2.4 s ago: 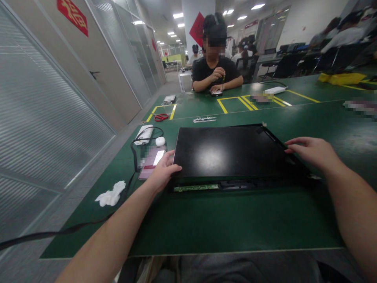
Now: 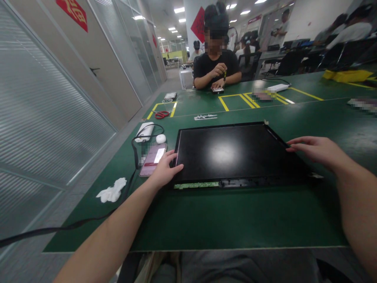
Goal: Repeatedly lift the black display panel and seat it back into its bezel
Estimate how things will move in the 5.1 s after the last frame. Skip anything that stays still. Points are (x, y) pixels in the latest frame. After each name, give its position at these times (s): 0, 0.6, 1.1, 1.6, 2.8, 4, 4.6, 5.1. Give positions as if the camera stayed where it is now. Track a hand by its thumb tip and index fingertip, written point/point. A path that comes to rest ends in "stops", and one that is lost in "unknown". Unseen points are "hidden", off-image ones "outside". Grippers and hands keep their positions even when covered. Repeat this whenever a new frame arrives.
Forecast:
left hand: (183, 166)/(181, 157) (185, 169)/(184, 159) (182, 173)/(183, 160) (180, 180)/(185, 163) (178, 180)/(184, 164) (172, 181)/(186, 165) stops
right hand: (291, 145)/(287, 146) (291, 146)/(288, 146) (292, 146)/(289, 146) (292, 146)/(289, 146) (291, 147)/(288, 145) (292, 156)/(282, 148) stops

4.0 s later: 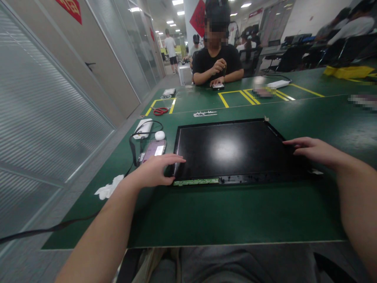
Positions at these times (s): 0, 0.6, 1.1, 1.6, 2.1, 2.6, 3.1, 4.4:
left hand: (172, 178)/(185, 162) (171, 178)/(186, 163) (171, 178)/(185, 165) (171, 178)/(185, 164) (175, 164)/(180, 151) (174, 161)/(179, 151) (175, 158)/(179, 145) (178, 152)/(171, 142)
right hand: (292, 152)/(282, 145) (293, 153)/(282, 145) (294, 153)/(282, 145) (292, 149)/(283, 144) (291, 146)/(286, 142) (286, 147)/(281, 140) (287, 147)/(283, 140) (288, 143)/(282, 141)

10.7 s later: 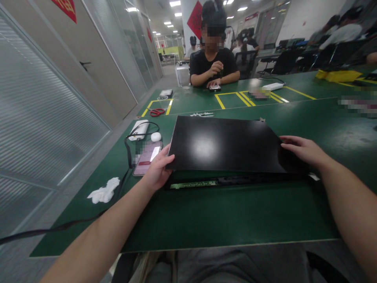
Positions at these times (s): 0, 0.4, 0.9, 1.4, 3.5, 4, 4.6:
black display panel: (228, 144) (230, 144) (233, 145) (234, 145) (319, 130) (317, 126) (315, 125)
left hand: (177, 157)/(179, 141) (180, 159)/(181, 143) (185, 161)/(187, 145) (187, 160)/(184, 147) (186, 170)/(188, 161) stops
right hand: (279, 146)/(278, 139) (283, 144)/(279, 141) (286, 145)/(283, 138) (287, 144)/(284, 137) (351, 135)/(353, 133) (338, 141)/(342, 139) (332, 140)/(339, 135)

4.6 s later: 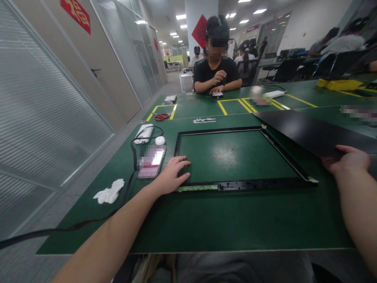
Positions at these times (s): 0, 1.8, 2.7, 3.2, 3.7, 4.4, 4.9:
black display panel: (317, 132) (246, 147) (227, 146) (229, 149) (230, 151) (225, 149) (227, 150)
left hand: (189, 174)/(192, 165) (174, 157)/(177, 143) (171, 157)/(171, 141) (173, 157)/(173, 143) (177, 157)/(177, 146) (173, 152)/(173, 146) (176, 155)/(176, 147)
right hand: (334, 148)/(341, 143) (317, 143)/(320, 139) unknown

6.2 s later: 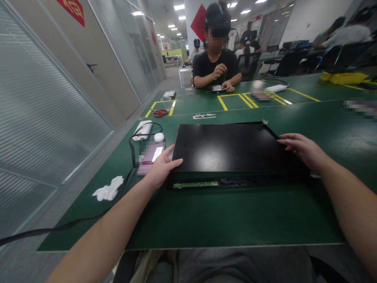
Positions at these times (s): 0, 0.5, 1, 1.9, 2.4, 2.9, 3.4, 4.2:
left hand: (186, 162)/(181, 144) (186, 162)/(180, 145) (186, 163)/(182, 147) (186, 164)/(182, 147) (184, 158)/(180, 147) (178, 158)/(178, 151) (179, 163)/(180, 156) (179, 165)/(179, 156)

